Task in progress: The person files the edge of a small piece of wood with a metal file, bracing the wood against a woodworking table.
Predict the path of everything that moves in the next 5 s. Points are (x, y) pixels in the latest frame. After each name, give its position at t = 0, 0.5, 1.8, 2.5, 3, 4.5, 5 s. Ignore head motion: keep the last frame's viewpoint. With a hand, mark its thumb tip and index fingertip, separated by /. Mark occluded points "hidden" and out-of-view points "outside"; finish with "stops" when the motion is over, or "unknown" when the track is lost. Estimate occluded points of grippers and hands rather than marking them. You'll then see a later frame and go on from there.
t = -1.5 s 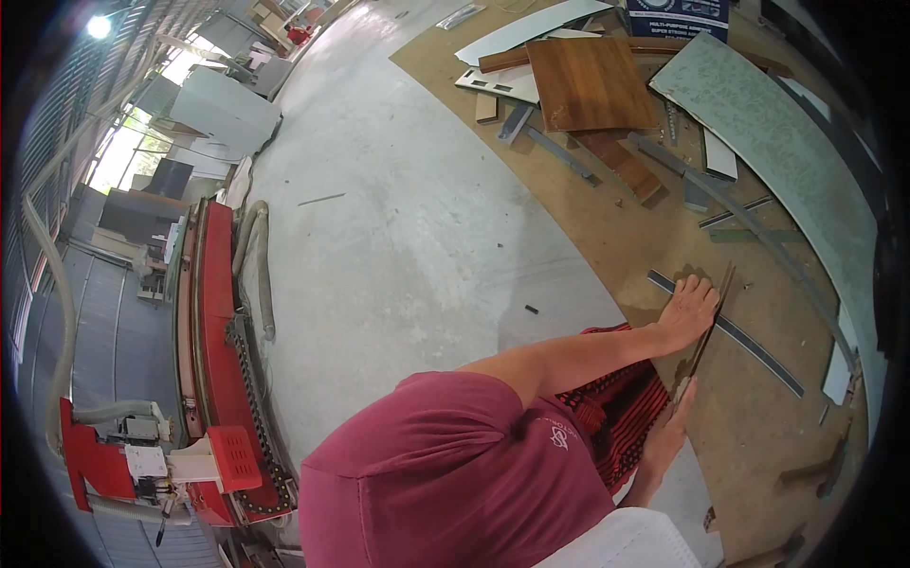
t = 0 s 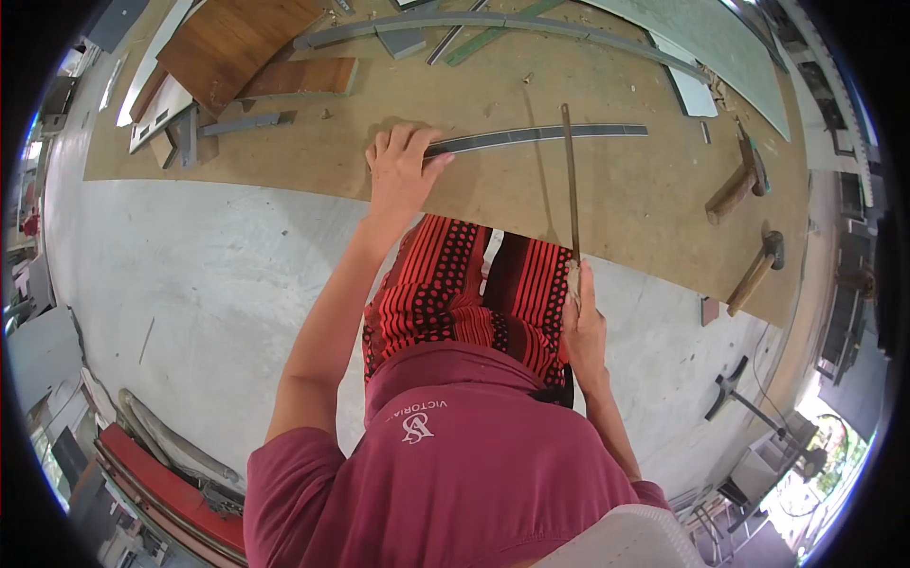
long metal file with wrapped handle: (574, 206) (529, 198) (526, 195) (524, 157) (529, 161) (527, 196) (525, 199)
left hand: (449, 157)/(443, 137) (502, 135)/(496, 127) stops
right hand: (570, 297)/(586, 259) (540, 284)/(549, 245) (542, 286)/(544, 244) (539, 252)/(547, 208) (543, 250)/(551, 209) (543, 288)/(548, 248) (541, 293)/(545, 252)

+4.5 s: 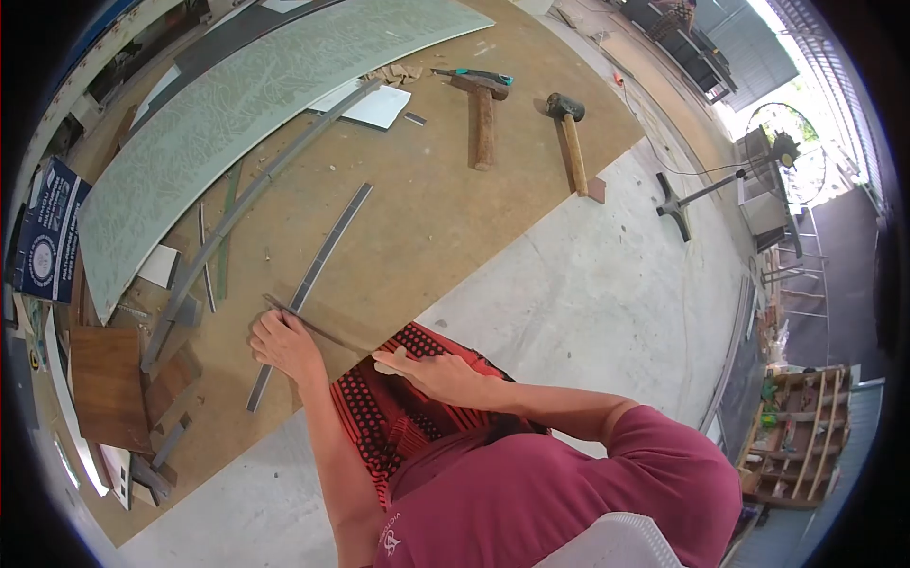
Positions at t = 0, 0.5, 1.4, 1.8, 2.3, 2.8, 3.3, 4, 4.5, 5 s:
long metal file with wrapped handle: (333, 338) (334, 341) (326, 336) (319, 332) (321, 332) (325, 334) (323, 334) (331, 339) (306, 321) (308, 325)
right hand: (409, 374)/(379, 351) (411, 378)/(380, 356) (404, 373)/(372, 348) (396, 366)/(364, 343) (400, 371)/(370, 346) (401, 373)/(371, 348) (399, 372)/(371, 347) (410, 374)/(378, 351) (377, 363)/(349, 336) (381, 362)/(353, 336)

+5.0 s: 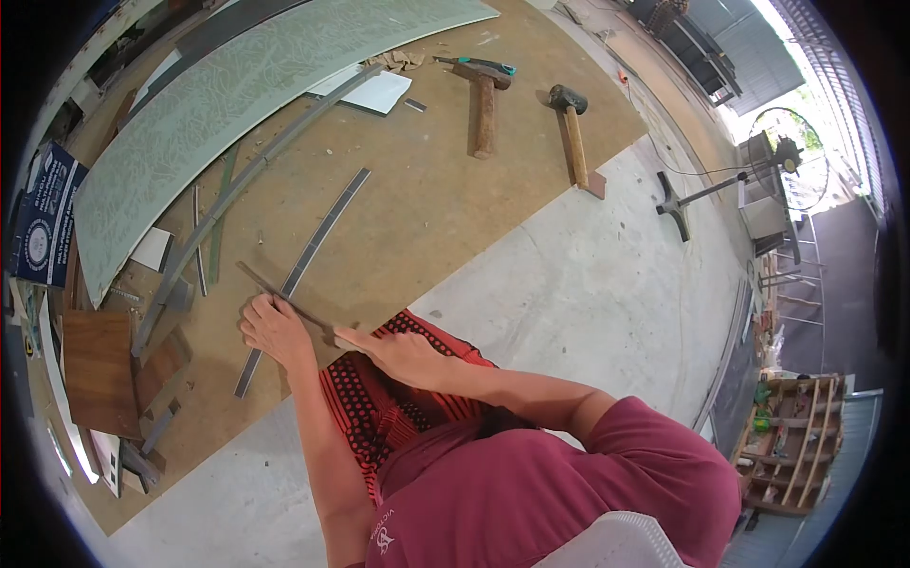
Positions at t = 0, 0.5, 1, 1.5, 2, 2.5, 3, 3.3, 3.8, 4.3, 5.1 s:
long metal file with wrapped handle: (299, 310) (309, 317) (313, 319) (319, 320) (321, 326) (324, 329) (327, 330) (306, 313) (305, 308) (302, 313) (316, 309)
narrow dark gray wood strip with white edges: (291, 283) (293, 281) (292, 282) (293, 279) (292, 281) (292, 282) (292, 283) (291, 282) (291, 282) (286, 286) (302, 298)
right hand: (372, 349)/(344, 323) (383, 356)/(354, 330) (388, 359)/(358, 334) (393, 359)/(365, 334) (397, 363)/(369, 339) (402, 366)/(372, 343) (403, 367)/(374, 343) (375, 351)/(347, 327) (379, 350)/(349, 324) (369, 349)/(341, 327) (388, 356)/(360, 330)

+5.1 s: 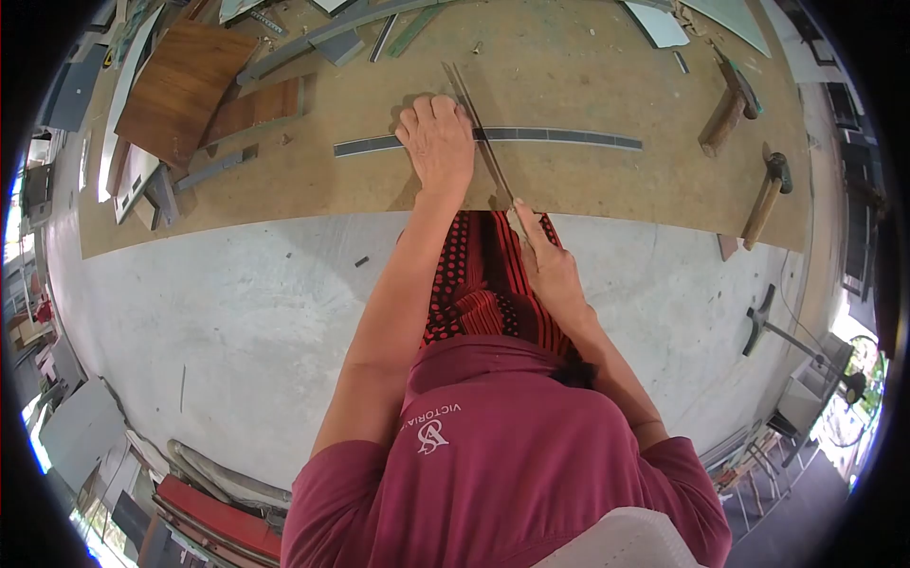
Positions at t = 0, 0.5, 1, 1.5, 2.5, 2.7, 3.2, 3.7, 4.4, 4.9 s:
long metal file with wrapped handle: (492, 153) (486, 140) (490, 156) (491, 161) (508, 193) (491, 157) stops
narrow dark gray wood strip with white edges: (486, 133) (475, 117) (476, 120) (477, 119) (476, 120) stops
right hand: (527, 248)/(523, 204) (514, 229)/(515, 183) (532, 244)/(528, 204) (532, 252)/(526, 211) (540, 283)/(539, 243) (528, 249)/(526, 207) (529, 246)/(524, 202) stops

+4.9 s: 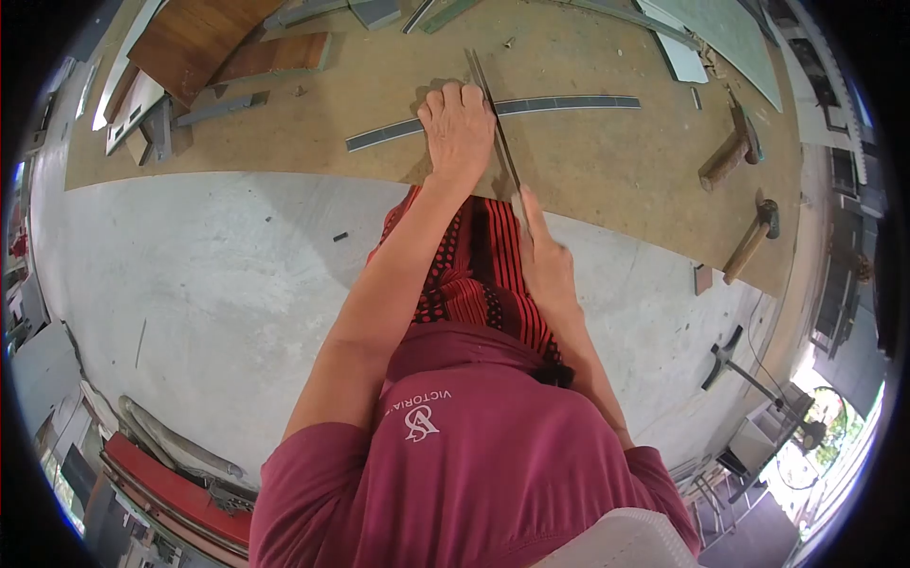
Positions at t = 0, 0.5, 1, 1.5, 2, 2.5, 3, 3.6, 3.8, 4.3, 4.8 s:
long metal file with wrapped handle: (503, 139) (502, 137) (505, 141) (503, 135) (502, 132) (501, 129) (498, 126) (508, 152) (511, 174) (514, 179) (516, 183)
right hand: (526, 233)/(529, 190) (525, 229)/(528, 188) (528, 236)/(531, 193) (525, 228)/(528, 184) (524, 223)/(525, 181) (524, 218)/(525, 178) (521, 213)/(523, 173) (530, 247)/(532, 206) (532, 264)/(536, 223) (537, 272)/(539, 231) (538, 276)/(542, 235)

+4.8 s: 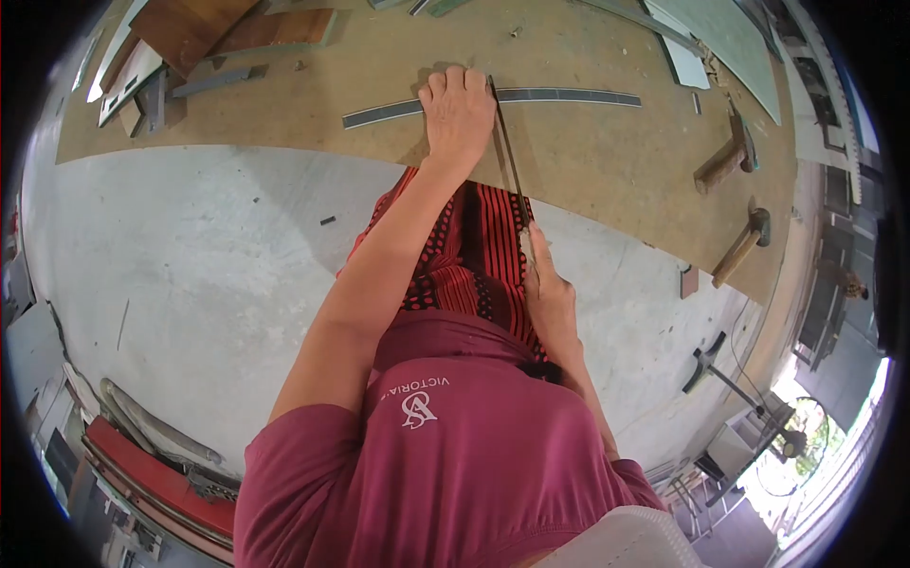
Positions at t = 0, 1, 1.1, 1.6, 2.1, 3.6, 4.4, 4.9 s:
long metal file with wrapped handle: (513, 170) (511, 168) (508, 149) (507, 152) (512, 157) (511, 167) (502, 116) (581, 189)
right hand: (531, 265)/(538, 224) (527, 261)/(533, 219) (524, 241)/(529, 199) (522, 244)/(528, 205) (527, 253)/(533, 211) (526, 262)/(531, 221) (518, 204)/(523, 160) (565, 282)/(581, 245)

